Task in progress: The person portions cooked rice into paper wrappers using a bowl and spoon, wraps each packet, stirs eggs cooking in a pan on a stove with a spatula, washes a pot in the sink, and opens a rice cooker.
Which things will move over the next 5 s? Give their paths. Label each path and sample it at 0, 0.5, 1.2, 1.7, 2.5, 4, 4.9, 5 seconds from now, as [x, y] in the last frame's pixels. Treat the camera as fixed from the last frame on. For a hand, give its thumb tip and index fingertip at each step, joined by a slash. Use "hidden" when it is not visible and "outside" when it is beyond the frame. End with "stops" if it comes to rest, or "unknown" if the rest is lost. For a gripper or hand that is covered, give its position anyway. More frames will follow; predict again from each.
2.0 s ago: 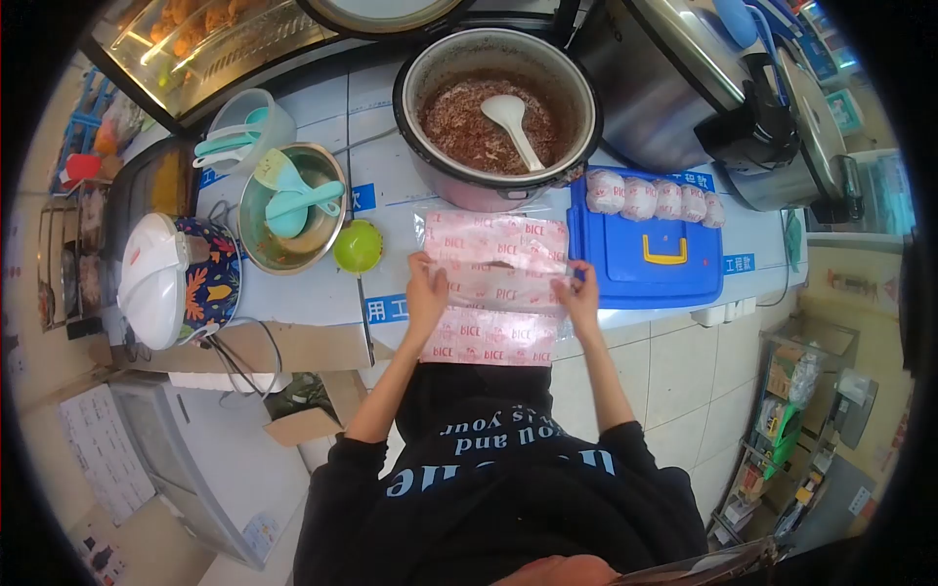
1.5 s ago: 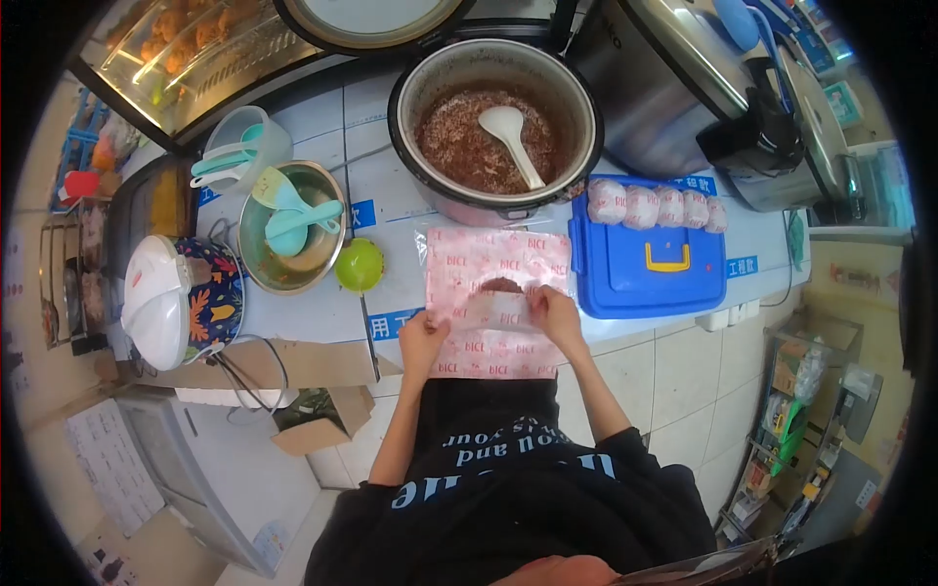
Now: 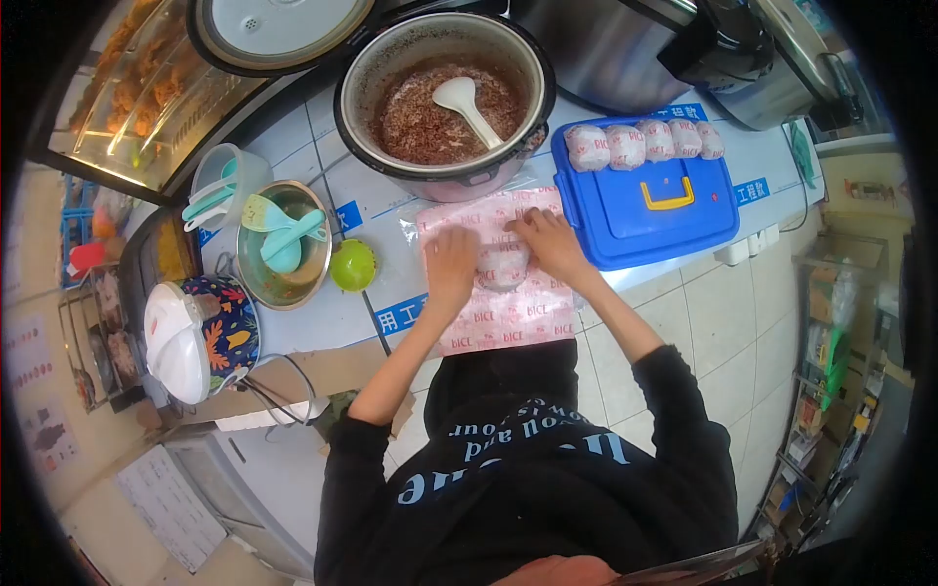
pink printed paper wrapper with rice portion: [500, 261] [503, 267] [608, 245] [604, 189] stops
small green bowl: [352, 265] [352, 265] [352, 265] [352, 265] [352, 265] [410, 255] [317, 214] [314, 165]
white rice paddle: [463, 105] [463, 105] [463, 105] [463, 105] [456, 141] [448, 71] [449, 91] [448, 48]
left hand: [472, 244]/[475, 232] [478, 278]/[478, 261] [603, 230]/[605, 233] [496, 268]/[477, 261] [486, 195]/[450, 199] [444, 252]/[365, 273] [367, 203]/[268, 215] [362, 168]/[254, 165]
right hand: [523, 247]/[523, 231] [525, 273]/[528, 252] [625, 242]/[635, 211] [619, 162]/[633, 151] [464, 108]/[428, 120] [475, 66]/[482, 68] [461, 74]/[443, 90] [467, 25]/[447, 43]

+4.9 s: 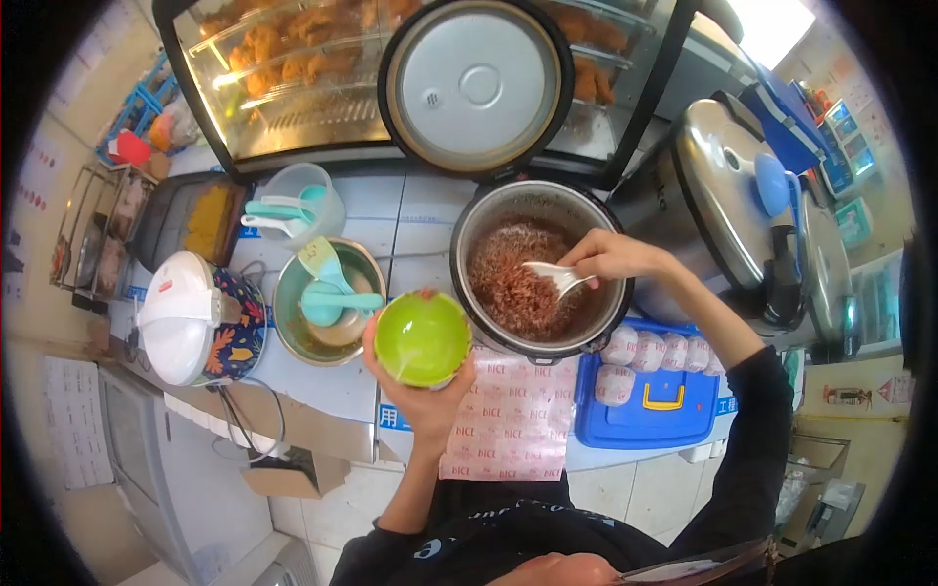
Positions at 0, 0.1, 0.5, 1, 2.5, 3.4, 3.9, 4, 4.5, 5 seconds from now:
small green bowl: [422, 338] [447, 303] [520, 245] [463, 396] [444, 377] [484, 393] [479, 385] stops
white rice paddle: [557, 275] [581, 248] [551, 245] [511, 300] [545, 311] [542, 299] [555, 305] [545, 299] [501, 275] [564, 310]
left hand: [471, 355]/[380, 316] [485, 330]/[399, 273] [577, 276]/[456, 201] [494, 427]/[430, 366] [483, 398]/[407, 363] [514, 426]/[456, 368] [511, 412]/[444, 370] [507, 409]/[440, 362] [513, 418]/[449, 361] [513, 408]/[449, 354]
right hand: [579, 275]/[555, 276] [611, 246]/[585, 246] [626, 261]/[593, 241] [541, 291]/[515, 288] [582, 294]/[564, 295] [570, 283]/[574, 289] [587, 284]/[575, 293] [584, 280]/[567, 290] [548, 280]/[531, 272] [600, 294]/[586, 294]

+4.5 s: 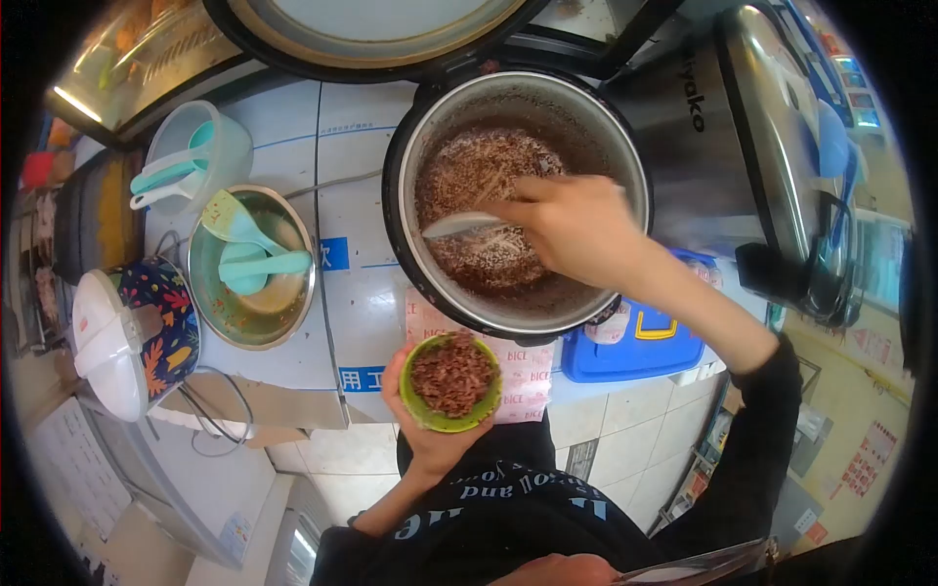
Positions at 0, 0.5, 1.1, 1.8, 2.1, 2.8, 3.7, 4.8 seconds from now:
small green bowl: [450, 381] [450, 391] [468, 377] [470, 381] [470, 381] hidden hidden hidden
white rice paddle: [466, 224] [568, 286] [519, 369] [521, 391] [521, 391] hidden hidden hidden
rice cooker inner pot: [520, 201] [520, 201] [520, 201] [522, 187] [533, 168] [440, 530] outside outside
left hand: [497, 412]/[405, 355] [497, 407]/[404, 357] [490, 395]/[446, 350] [392, 224]/[379, 214] [375, 219]/[382, 209] [479, 575]/[478, 567] outside outside
right hand: [539, 227]/[511, 214] [620, 259]/[595, 250] [539, 390]/[540, 368] [653, 236]/[652, 229] [704, 217]/[691, 211] [424, 536]/[427, 529] outside outside

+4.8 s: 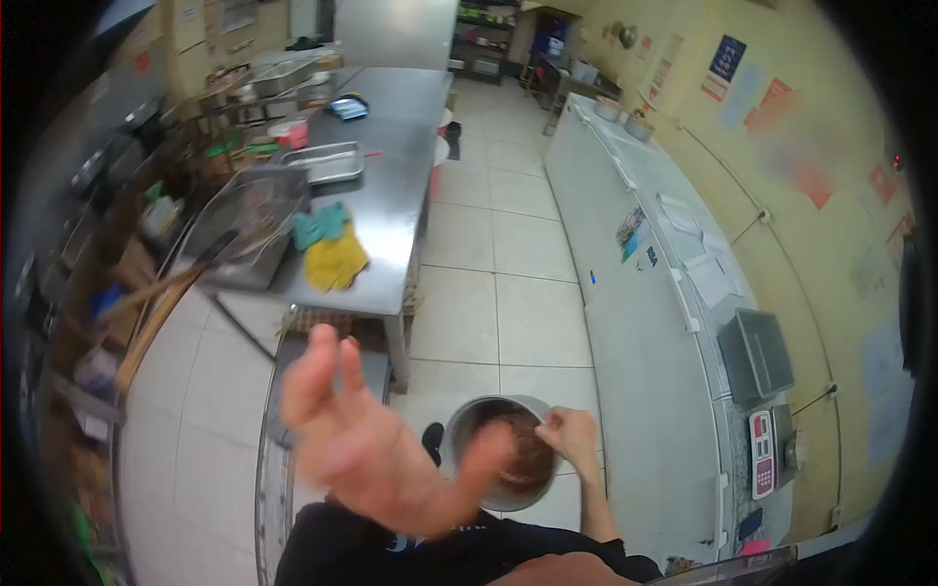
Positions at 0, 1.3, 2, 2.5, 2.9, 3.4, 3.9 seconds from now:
rice cooker inner pot: [503, 451] [553, 102] [538, 73] [538, 60] [551, 49] [569, 61] [560, 69]
left hand: [488, 432]/[342, 413] [509, 91]/[509, 87] [493, 74]/[489, 73] [514, 43]/[511, 41] [485, 56]/[481, 58] [509, 43]/[503, 40] [508, 47]/[502, 46]
right hand: [543, 425]/[551, 423] [562, 89]/[564, 90] [546, 65]/[548, 66] [544, 53]/[546, 54] [557, 43]/[559, 44] [569, 57]/[570, 57] [565, 63]/[566, 63]

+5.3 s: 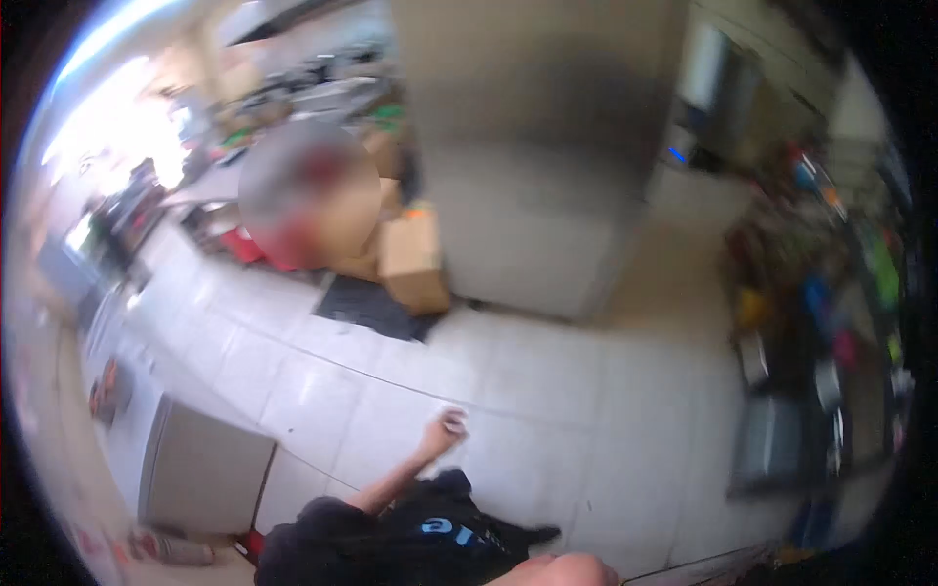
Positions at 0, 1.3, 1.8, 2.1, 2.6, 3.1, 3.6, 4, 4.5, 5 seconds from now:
left hand: [464, 432]/[462, 415] [114, 232]/[118, 227] [98, 218]/[97, 215] [105, 217]/[104, 214] [135, 220]/[136, 221] [145, 199]/[146, 199] [166, 170]/[168, 170] [184, 147]/[184, 149] [204, 122]/[204, 123] [219, 114]/[219, 113]
right hand: [582, 544]/[586, 540] [190, 273]/[193, 275] [174, 257]/[173, 259] [155, 251]/[155, 252] [183, 241]/[186, 243] [148, 205]/[148, 206] [195, 197]/[198, 198] [194, 152]/[194, 151] [228, 108]/[228, 107] [242, 94]/[244, 92]

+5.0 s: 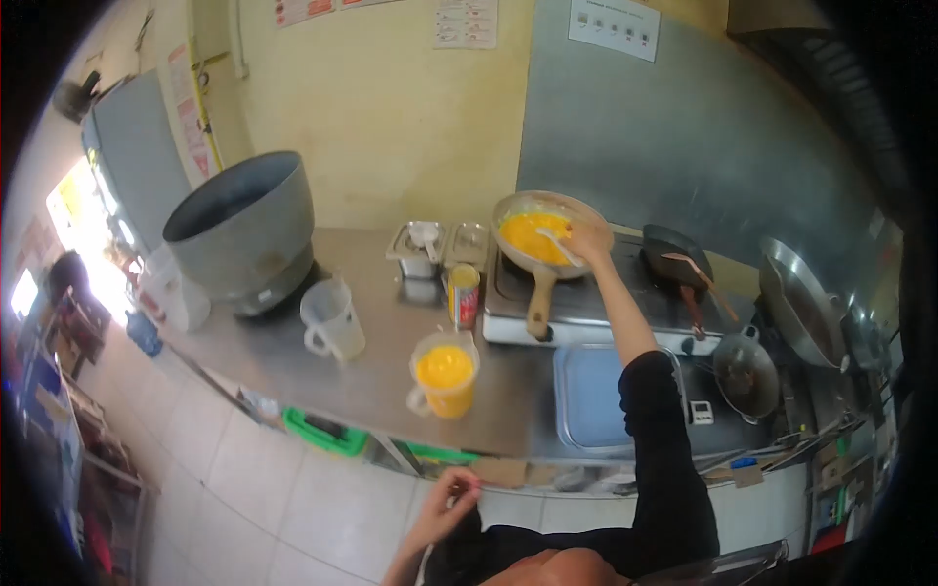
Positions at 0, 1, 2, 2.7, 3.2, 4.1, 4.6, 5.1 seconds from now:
white spatula: [558, 245] [526, 223] [557, 231] [573, 246] [588, 219] [534, 208] [591, 236] [532, 218]
left hand: [477, 493]/[475, 482] [533, 301]/[551, 300] [547, 304]/[562, 314] [546, 306]/[562, 311] stops
right hand: [561, 242]/[567, 230] [551, 229]/[554, 230] [577, 239]/[580, 244] [602, 239]/[600, 238] [607, 221]/[607, 222] [564, 198]/[556, 193] [628, 224]/[626, 227] [557, 225]/[559, 229]

